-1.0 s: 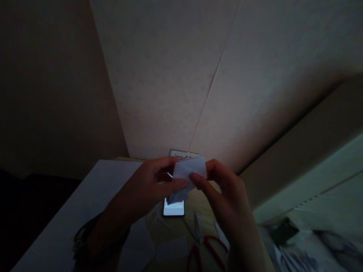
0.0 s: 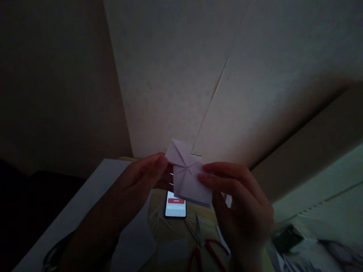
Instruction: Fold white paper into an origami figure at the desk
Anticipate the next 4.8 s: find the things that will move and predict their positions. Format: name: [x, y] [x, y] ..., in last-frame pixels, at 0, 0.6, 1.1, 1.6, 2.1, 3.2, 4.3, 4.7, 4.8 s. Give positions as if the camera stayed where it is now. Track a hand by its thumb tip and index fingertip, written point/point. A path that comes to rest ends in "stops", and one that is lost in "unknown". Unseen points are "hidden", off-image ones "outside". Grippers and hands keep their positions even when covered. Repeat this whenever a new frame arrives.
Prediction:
partly folded white paper origami: [188, 172] [176, 171] [180, 172] [182, 169] [183, 168] [185, 171] stops
left hand: [174, 155]/[180, 170] [178, 168]/[177, 166] [184, 168]/[182, 166] [188, 170]/[187, 164] [191, 172]/[187, 164] [194, 177]/[190, 163] [195, 175]/[190, 168] [192, 174]/[185, 165] [193, 174]/[186, 165]
right hand: [208, 181]/[199, 186] [192, 198]/[191, 178] [201, 191]/[196, 187] [201, 181]/[200, 185] [204, 179]/[201, 185] [208, 174]/[208, 186] [205, 177]/[206, 192] [206, 179]/[211, 197] [206, 178]/[210, 196]

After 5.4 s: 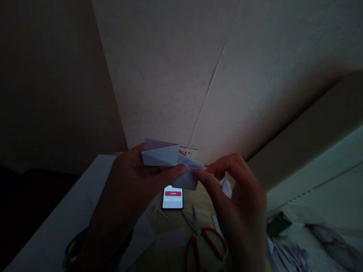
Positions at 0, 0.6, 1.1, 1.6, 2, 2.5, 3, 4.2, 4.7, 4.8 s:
partly folded white paper origami: [176, 162] [174, 163] [179, 161] [177, 161] [182, 151] [195, 156] [206, 165] [221, 164] stops
left hand: [190, 166]/[179, 155] [187, 166]/[175, 153] [187, 164]/[181, 160] [187, 167]/[183, 158] [189, 159]/[182, 149] [196, 171]/[188, 151] [195, 175]/[190, 156] [198, 171]/[196, 175] [196, 171]/[189, 177] [197, 170]/[188, 177]
right hand: [202, 167]/[206, 181] [204, 167]/[208, 180] [197, 169]/[204, 172] [198, 167]/[204, 178] [201, 165]/[201, 180] [204, 164]/[204, 186] [201, 165]/[201, 173] [212, 162]/[209, 163] [211, 167]/[210, 162] [210, 166]/[209, 162]

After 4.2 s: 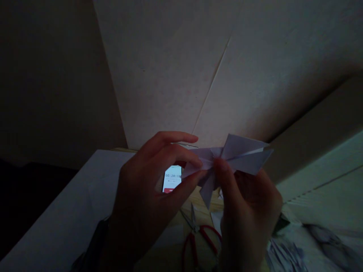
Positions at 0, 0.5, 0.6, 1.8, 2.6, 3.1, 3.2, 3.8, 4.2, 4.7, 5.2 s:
partly folded white paper origami: [226, 162] [229, 162] [227, 162] [221, 166] [209, 165] [193, 172] [192, 173] [196, 186] [201, 191] [197, 191] [196, 189]
left hand: [200, 168]/[198, 172] [198, 168]/[192, 174] [199, 167]/[190, 174] [197, 161]/[190, 151] [203, 168]/[201, 156] [197, 170]/[195, 179] [197, 168]/[193, 182] [203, 181]/[200, 187] [210, 191]/[210, 185] [206, 183]/[208, 183] [208, 187]/[212, 178]
right hand: [216, 159]/[212, 160] [214, 164]/[214, 159] [214, 163]/[213, 159] [210, 165]/[211, 165] [201, 165]/[203, 163] [212, 162]/[223, 156] [209, 163]/[214, 160] [214, 169]/[214, 176] [217, 173]/[217, 182] [215, 171]/[213, 180] [207, 173]/[201, 173]

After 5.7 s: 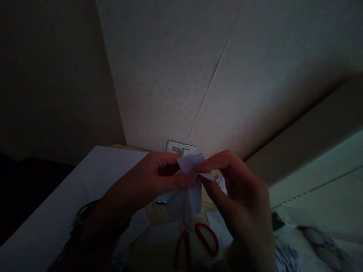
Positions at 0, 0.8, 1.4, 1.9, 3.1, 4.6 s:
partly folded white paper origami: [188, 185] [188, 180] [186, 177] [186, 173] [184, 165] [181, 165]
left hand: [201, 183]/[204, 176] [200, 178]/[197, 172] [199, 175]/[196, 171] [196, 168]/[194, 170] [191, 171]/[190, 153] [188, 170]/[181, 151]
right hand: [202, 175]/[199, 176] [205, 163]/[206, 170] [203, 160]/[205, 167] [197, 162]/[203, 158] [205, 160]/[198, 163] [208, 172]/[204, 176]

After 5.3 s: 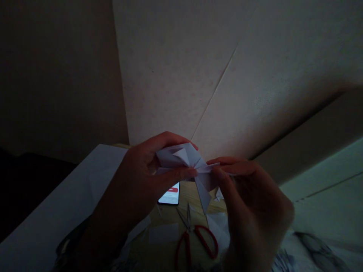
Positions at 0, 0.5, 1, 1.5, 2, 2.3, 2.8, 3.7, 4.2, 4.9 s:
partly folded white paper origami: [191, 166] [189, 166] [187, 167] [187, 166] [186, 166] [184, 167] [184, 167] [191, 163] [196, 158] [196, 170]
left hand: [198, 168]/[193, 153] [198, 168]/[192, 151] [201, 168]/[188, 156] [194, 170]/[190, 155] [198, 169]/[191, 156] [195, 169]/[188, 156] [197, 172]/[190, 147] [200, 168]/[190, 133] [206, 167]/[188, 137] [206, 175]/[194, 144]
right hand: [213, 169]/[215, 173] [213, 169]/[215, 176] [212, 168]/[215, 173] [210, 166]/[225, 157] [198, 169]/[205, 184] [208, 168]/[199, 178] [202, 170]/[204, 177] [199, 171]/[200, 183] [202, 168]/[202, 183] [208, 163]/[202, 182]

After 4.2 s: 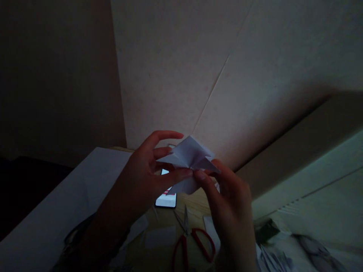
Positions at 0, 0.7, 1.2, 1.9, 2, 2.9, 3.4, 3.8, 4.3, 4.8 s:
partly folded white paper origami: [189, 160] [189, 171] [184, 173] [191, 167] [192, 170] [194, 173] [199, 174] [197, 175] [206, 185] [189, 162]
left hand: [198, 169]/[182, 140] [198, 176]/[188, 147] [192, 179]/[186, 163] [191, 173]/[183, 160] [192, 173]/[185, 161] [193, 168]/[189, 163] [194, 163]/[191, 167] [190, 158]/[187, 171] [183, 143]/[194, 148] [188, 162]/[173, 127]
right hand: [195, 169]/[195, 184] [200, 165]/[195, 183] [207, 165]/[201, 181] [193, 170]/[193, 177] [191, 172]/[192, 177] [190, 176]/[190, 180] [193, 178]/[190, 182] [190, 178]/[190, 185] [223, 187]/[205, 176] [208, 180]/[186, 173]

